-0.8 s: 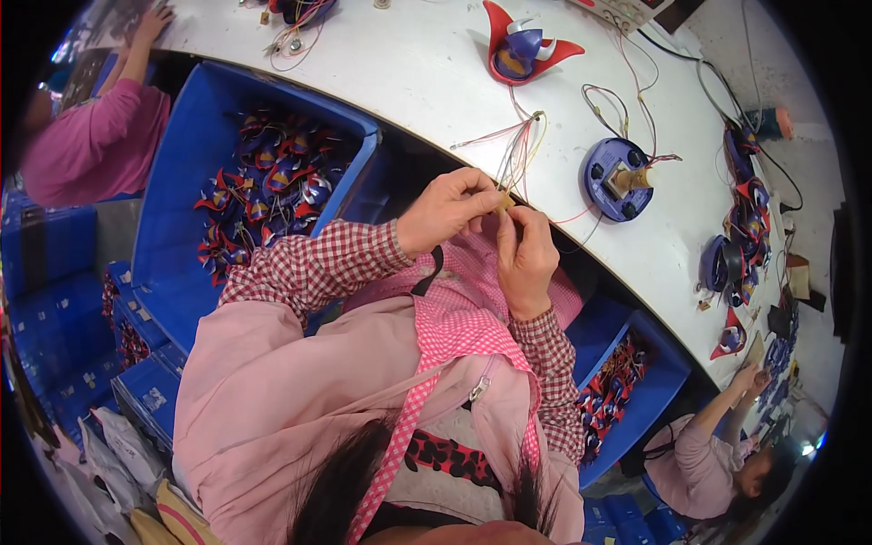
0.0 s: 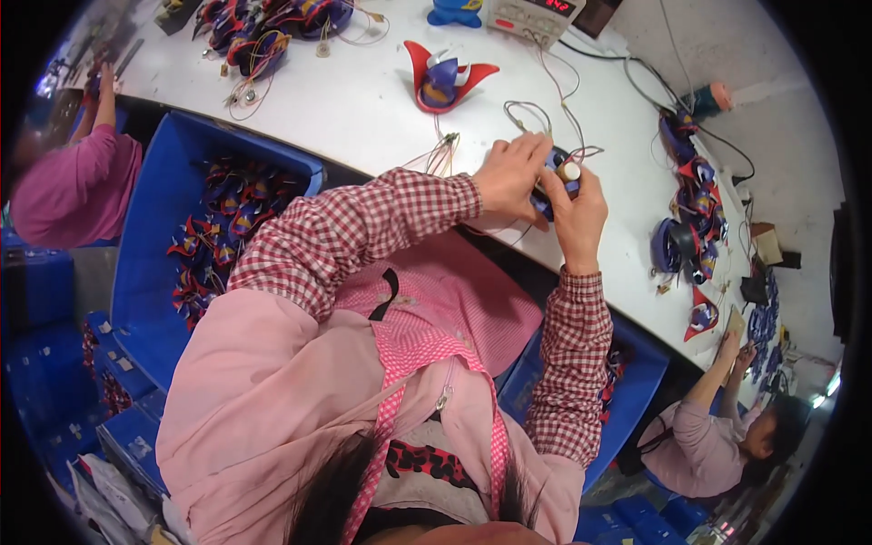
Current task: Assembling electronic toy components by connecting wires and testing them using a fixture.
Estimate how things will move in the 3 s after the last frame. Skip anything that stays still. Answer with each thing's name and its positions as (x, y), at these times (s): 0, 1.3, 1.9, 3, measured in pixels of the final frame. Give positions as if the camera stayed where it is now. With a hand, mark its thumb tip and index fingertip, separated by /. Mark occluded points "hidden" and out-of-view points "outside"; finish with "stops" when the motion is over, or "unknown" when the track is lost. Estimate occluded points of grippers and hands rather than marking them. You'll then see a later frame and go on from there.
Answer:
red and purple winged toy shell with wires: (441, 83) (449, 75) (575, 169) (179, 61)
round blue toy base: (555, 184) (552, 176) (563, 194) (174, 71)
small yellowish wired test fixture: (568, 174) (615, 198) stops
left hand: (545, 216)/(550, 139) (467, 100)/(430, 74) (550, 195)/(542, 146) (174, 57)/(169, 74)
right hand: (554, 171)/(571, 166) (466, 135)/(484, 127) (578, 176)/(594, 163) (526, 235)/(548, 220)

